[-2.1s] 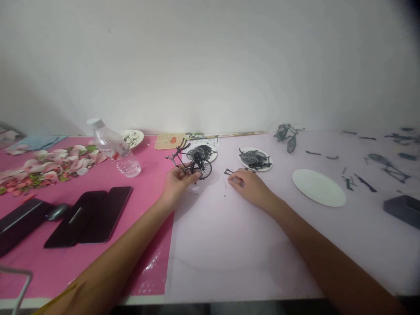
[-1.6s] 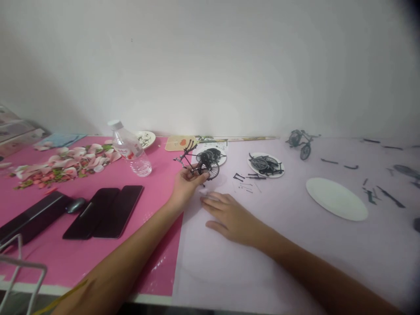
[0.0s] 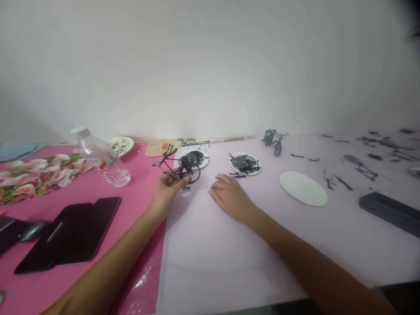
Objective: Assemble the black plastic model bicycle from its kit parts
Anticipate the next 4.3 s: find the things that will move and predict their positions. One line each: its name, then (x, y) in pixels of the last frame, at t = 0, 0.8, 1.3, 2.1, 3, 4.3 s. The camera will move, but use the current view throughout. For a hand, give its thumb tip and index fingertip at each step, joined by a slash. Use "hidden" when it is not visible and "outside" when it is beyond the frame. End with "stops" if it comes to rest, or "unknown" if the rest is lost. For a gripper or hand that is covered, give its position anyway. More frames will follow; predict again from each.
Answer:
black model bicycle frame: (176, 168) (181, 169) (185, 171) stops
black spoked model wheel: (193, 173) (198, 176) (201, 179) stops
left hand: (190, 177)/(183, 169) (194, 181)/(186, 173) (197, 183)/(189, 173) stops
right hand: (211, 190)/(210, 196) (239, 171)/(234, 173) (232, 180)/(232, 184) (235, 176)/(234, 181) (216, 191)/(216, 183) (240, 176)/(236, 176)

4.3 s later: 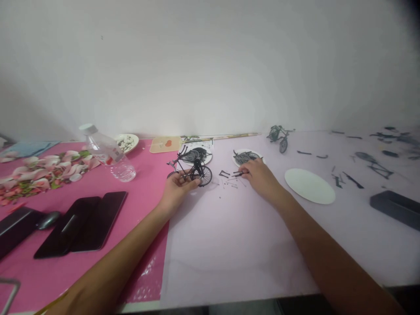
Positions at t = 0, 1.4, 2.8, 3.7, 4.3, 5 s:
black model bicycle frame: (188, 168) (188, 168) (188, 169) (191, 172) (192, 175) (198, 177)
left hand: (200, 180)/(193, 171) (200, 180)/(193, 171) (200, 179)/(193, 170) (204, 182)/(195, 174) (206, 183)/(196, 175) (209, 186)/(201, 179)
right hand: (243, 173)/(239, 173) (245, 172)/(243, 174) (234, 174)/(234, 176) (236, 186)/(239, 190) (213, 178)/(212, 180) (215, 184)/(212, 178)

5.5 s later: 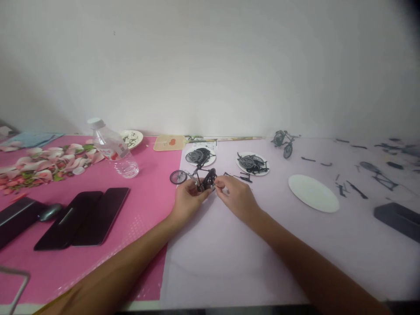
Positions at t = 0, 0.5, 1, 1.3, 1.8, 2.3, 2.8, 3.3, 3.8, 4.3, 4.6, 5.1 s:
black spoked model wheel: (212, 180) (212, 180) (212, 181) (212, 181) (212, 180) (211, 180) (214, 182) (214, 183) (215, 184) (216, 185) (220, 196) (227, 196)
right hand: (221, 186)/(215, 185) (220, 184)/(217, 183) (221, 185)/(216, 183) (221, 185)/(217, 183) (218, 184)/(217, 181) (218, 184)/(216, 185) (219, 182)/(225, 194) (220, 183)/(225, 194) (219, 183)/(225, 196) (219, 185)/(224, 195) (217, 184)/(224, 197) (228, 182)/(230, 184)

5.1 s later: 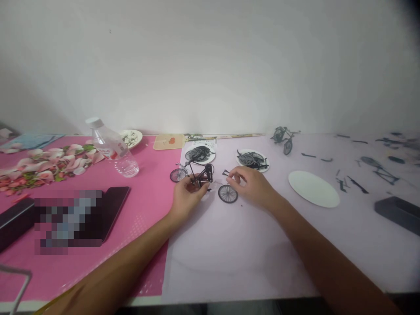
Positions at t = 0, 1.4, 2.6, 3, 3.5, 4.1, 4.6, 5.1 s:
black model bicycle frame: (199, 174) (182, 159) (173, 155) (180, 159) (187, 163) (192, 166) stops
left hand: (210, 183)/(205, 176) (194, 168)/(185, 158) (185, 163)/(178, 155) (190, 167)/(183, 158) (196, 173)/(189, 162) (200, 176)/(193, 164) stops
right hand: (228, 180)/(230, 181) (237, 174)/(233, 177) (192, 182)/(193, 183) (235, 167)/(233, 173) (244, 178)/(243, 182) (241, 177)/(241, 181) (231, 182)/(228, 183) (232, 179)/(231, 183)

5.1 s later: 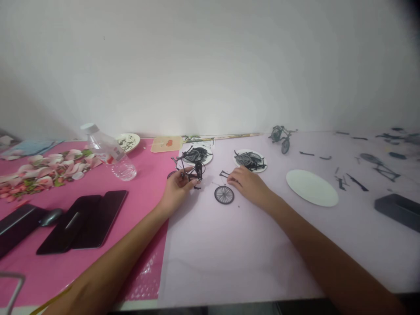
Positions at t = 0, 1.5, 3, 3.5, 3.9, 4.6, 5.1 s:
black model bicycle frame: (190, 170) (191, 171) (211, 171) (210, 173) stops
left hand: (199, 179)/(192, 168) (199, 180)/(194, 168) (222, 183)/(215, 173) (219, 183)/(213, 174) stops

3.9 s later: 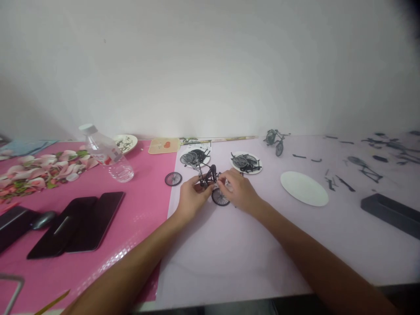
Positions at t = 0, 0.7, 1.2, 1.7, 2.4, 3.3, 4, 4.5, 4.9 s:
black model bicycle frame: (207, 176) (207, 176) (208, 177) (208, 177) (208, 174) (217, 172) (210, 172) stops
left hand: (216, 185)/(210, 175) (215, 184)/(211, 175) (215, 184)/(211, 175) (216, 185)/(212, 176) (215, 182)/(212, 175) (219, 188)/(215, 174) (212, 177)/(208, 173) (211, 177)/(208, 174) (208, 173)/(204, 171)

